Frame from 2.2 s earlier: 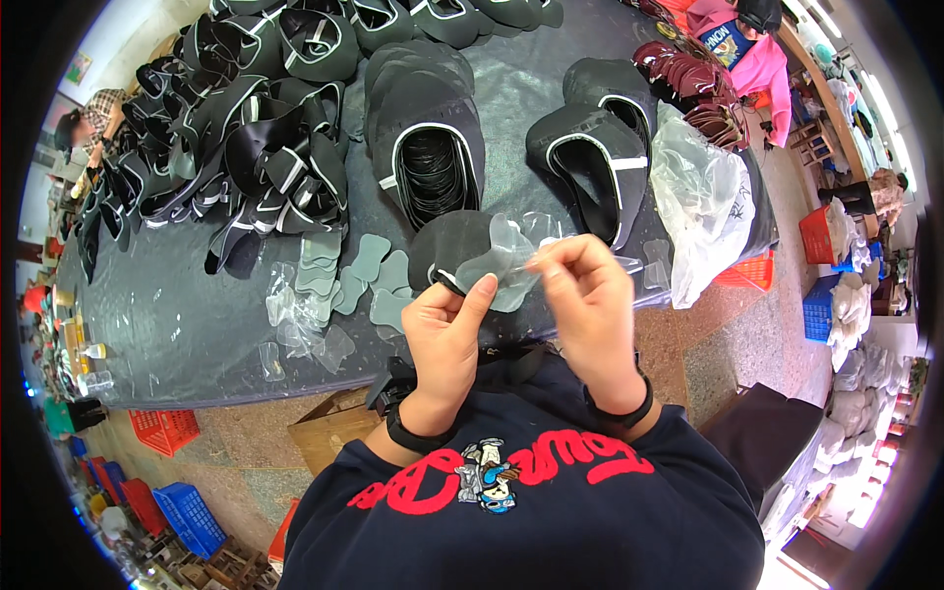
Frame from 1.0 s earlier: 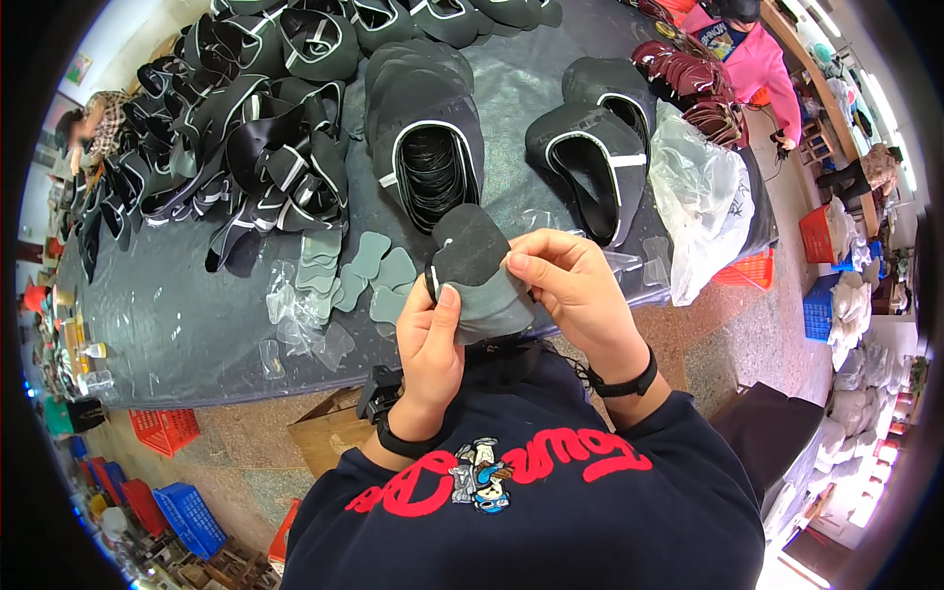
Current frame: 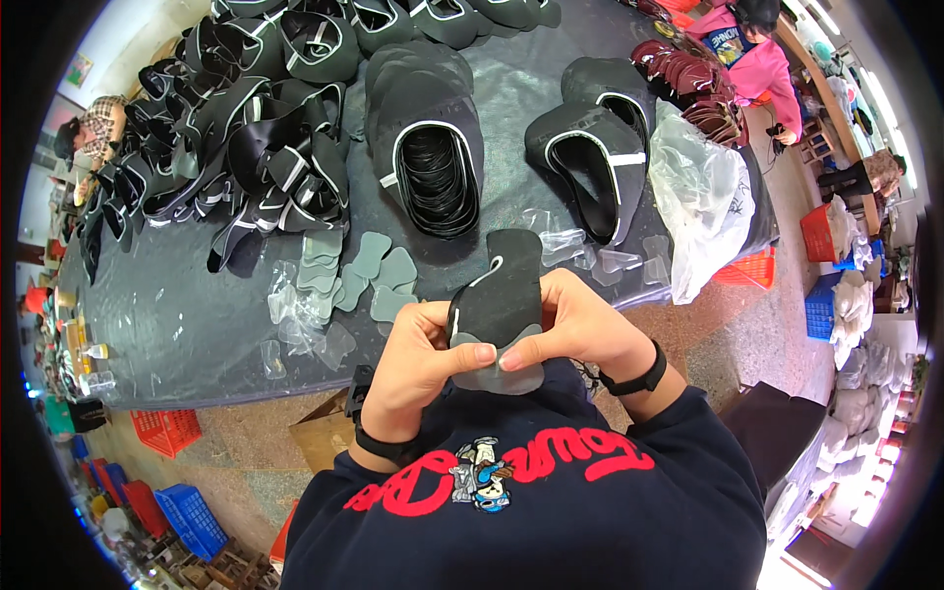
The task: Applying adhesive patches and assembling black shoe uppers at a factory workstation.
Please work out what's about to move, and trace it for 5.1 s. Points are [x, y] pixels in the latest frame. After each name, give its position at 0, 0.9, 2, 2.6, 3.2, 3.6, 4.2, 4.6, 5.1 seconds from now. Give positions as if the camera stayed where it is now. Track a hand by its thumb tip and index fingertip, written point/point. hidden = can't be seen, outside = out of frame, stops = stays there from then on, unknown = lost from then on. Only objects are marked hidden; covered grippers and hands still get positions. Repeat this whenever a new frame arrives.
black shoe upper with white trim: [499, 292] [514, 296] [468, 295] [443, 289] [469, 328] [475, 343] [470, 345] [457, 331] [450, 306]
grey adhesive patch: [499, 364] [524, 353] [490, 310] [487, 337] [499, 383] [501, 413] [506, 418] [471, 403] [492, 366]
left hand: [491, 357]/[493, 329] [508, 370]/[490, 340] [483, 336]/[482, 295] [481, 368]/[484, 313] [480, 389]/[493, 330] [451, 395]/[487, 335] [461, 394]/[491, 333] [426, 369]/[468, 324] [483, 351]/[482, 312]
right hand: [507, 365]/[483, 332] [514, 284]/[492, 275] [521, 339]/[509, 281] [513, 305]/[513, 302] [521, 394]/[492, 374] [535, 372]/[520, 386] [505, 369]/[495, 391] [509, 341]/[507, 400] [498, 349]/[497, 347]

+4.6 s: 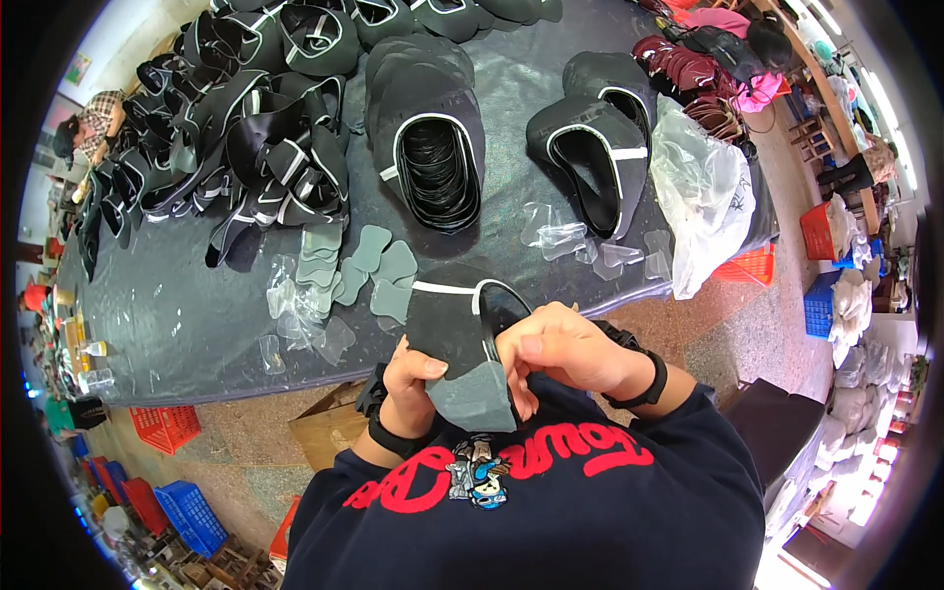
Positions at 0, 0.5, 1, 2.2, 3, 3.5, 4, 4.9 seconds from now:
black shoe upper with white trim: [460, 324] [451, 299] [496, 294] [464, 284] [447, 282] [457, 113] [428, 154] [426, 138]
grey adhesive patch: [474, 398] [495, 361] [523, 332] [488, 317] [466, 325] hidden hidden hidden
left hand: [428, 363]/[470, 318] [486, 345]/[485, 305] [454, 297]/[497, 290] [447, 296]/[442, 342] [473, 370]/[463, 303] outside unknown
right hand: [514, 335]/[511, 394] [502, 343]/[500, 341] [519, 275]/[496, 309] [502, 349]/[470, 298] [503, 321]/[469, 312] [472, 262]/[447, 241] [462, 260]/[465, 237] [419, 316]/[417, 295]

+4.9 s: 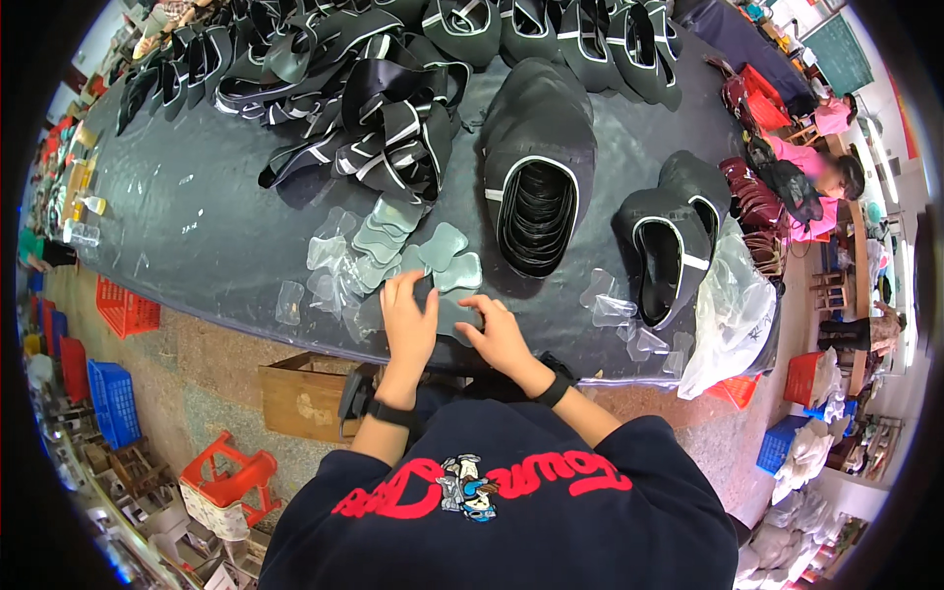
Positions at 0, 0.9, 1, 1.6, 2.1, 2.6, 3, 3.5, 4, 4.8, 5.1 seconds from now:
black shoe upper with white trim: [662, 251] [662, 251] [662, 251] [662, 251] [662, 251] [662, 251] [662, 251] [662, 251] [662, 251] [651, 222] [660, 260]
grey adhesive patch: hidden [447, 234] [484, 253] [535, 264] [539, 280] [570, 282] [560, 314] [562, 331] [671, 338] [691, 327] [705, 317]
grey adhesive patch: hidden hidden hidden hidden hidden [493, 274] [444, 293] stops
clear backing film: hidden hidden hidden hidden hidden hidden hidden [559, 310] [627, 327] hidden hidden
left hand: [436, 295]/[423, 274] [442, 235]/[436, 231] [464, 250]/[463, 247] [527, 297]/[526, 288] [532, 302]/[531, 294] [470, 277]/[462, 283] [520, 282]/[513, 277] [560, 315]/[553, 312] [631, 338]/[634, 320] [660, 269]/[660, 262] [655, 272]/[663, 257]
right hand: [462, 328]/[468, 307] [504, 312]/[506, 298] [513, 302]/[517, 284] [540, 300]/[550, 292] [550, 299]/[554, 291] [595, 281]/[587, 280] [584, 301]/[572, 303] [590, 323]/[581, 327] [678, 342]/[672, 344] [705, 334]/[705, 322] [716, 319]/[720, 305]

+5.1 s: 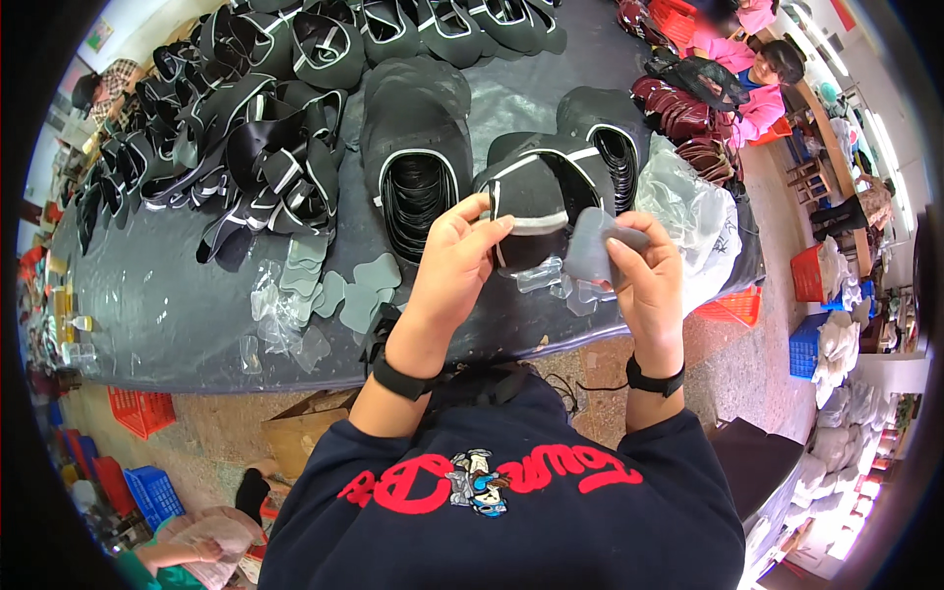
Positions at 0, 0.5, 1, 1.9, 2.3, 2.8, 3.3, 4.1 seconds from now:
black shoe upper with white trim: [531, 204] [496, 230] [496, 230] [493, 230] [493, 225] [493, 224] [482, 230] [480, 248]
grey adhesive patch: [599, 246] [525, 273] [524, 275] [530, 273] [523, 268] [507, 271] [486, 278] [486, 313]
left hand: [509, 219]/[520, 200] [456, 247]/[498, 243] [457, 253]/[497, 247] [465, 257]/[501, 249] [492, 270]/[501, 250] [467, 273]/[480, 245] [450, 269]/[470, 241] [437, 277]/[471, 253]
right hand: [614, 245]/[614, 227] [525, 275]/[526, 242] [524, 272]/[525, 243] [531, 271]/[529, 240] [540, 261]/[541, 243] [553, 248]/[555, 259] [527, 258]/[533, 260] [513, 281]/[507, 262]

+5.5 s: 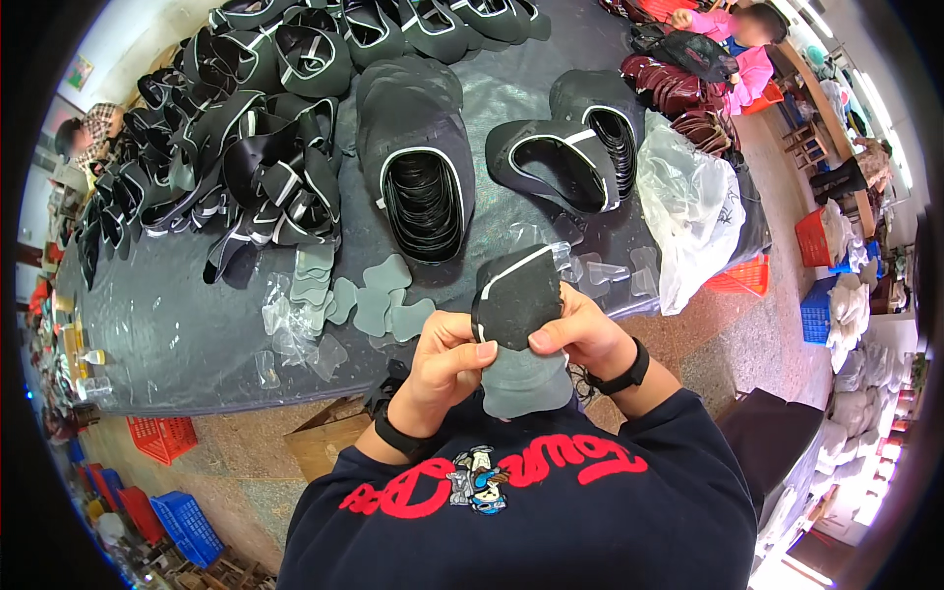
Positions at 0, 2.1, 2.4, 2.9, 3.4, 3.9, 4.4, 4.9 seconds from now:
black shoe upper with white trim: [518, 299] [465, 261] [464, 266] [475, 267] [491, 318] [488, 334] [429, 330] [419, 206]
grey adhesive patch: [525, 379] [496, 299] [496, 306] [494, 325] [516, 392] [511, 401] [495, 383] hidden
left hand: [488, 346]/[512, 332] [489, 319]/[489, 276] [497, 327]/[494, 278] [481, 347]/[480, 289] [481, 382]/[502, 347] [489, 374]/[506, 357] [453, 376]/[475, 341] [401, 323]/[358, 297]
right hand: [531, 337]/[496, 309] [528, 318]/[514, 270] [531, 288]/[522, 274] [523, 285]/[540, 302] [530, 377]/[521, 376] [535, 349]/[502, 359] [513, 370]/[484, 353] [458, 298]/[437, 291]

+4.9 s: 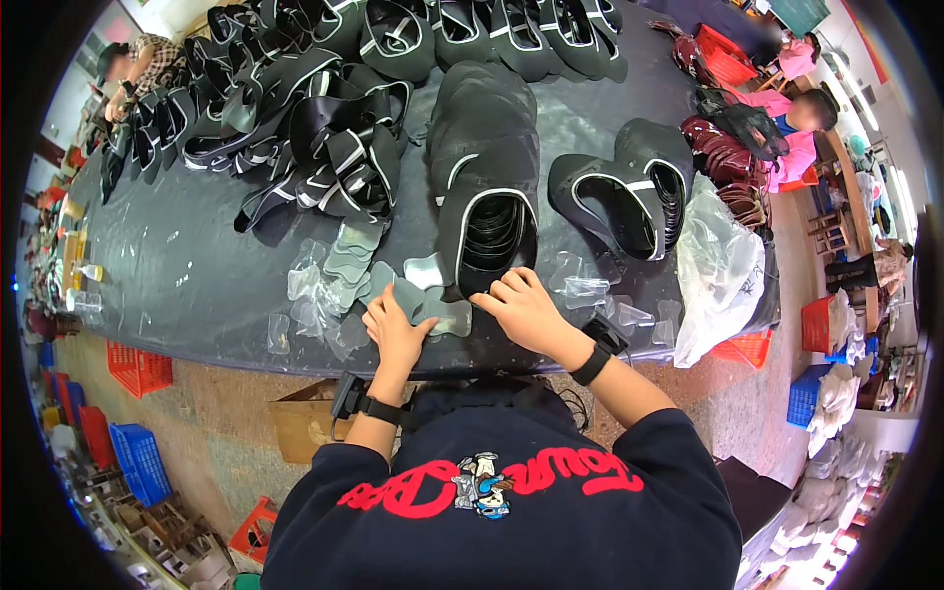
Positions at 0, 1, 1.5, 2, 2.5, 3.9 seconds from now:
black shoe upper with white trim: [488, 214] [488, 178] stops
grey adhesive patch: [404, 299] [464, 261] [481, 262] [478, 268] [484, 281] [514, 266]
left hand: [429, 321]/[393, 285] [460, 293]/[462, 285] [477, 301]/[476, 291] [472, 297]/[475, 295] [485, 308]/[481, 301] [495, 293]/[496, 281]
right hand: [499, 310]/[481, 298] [477, 308]/[476, 293] [495, 301]/[496, 289] [496, 304]/[494, 289] [503, 307]/[508, 298] [514, 298]/[523, 297]

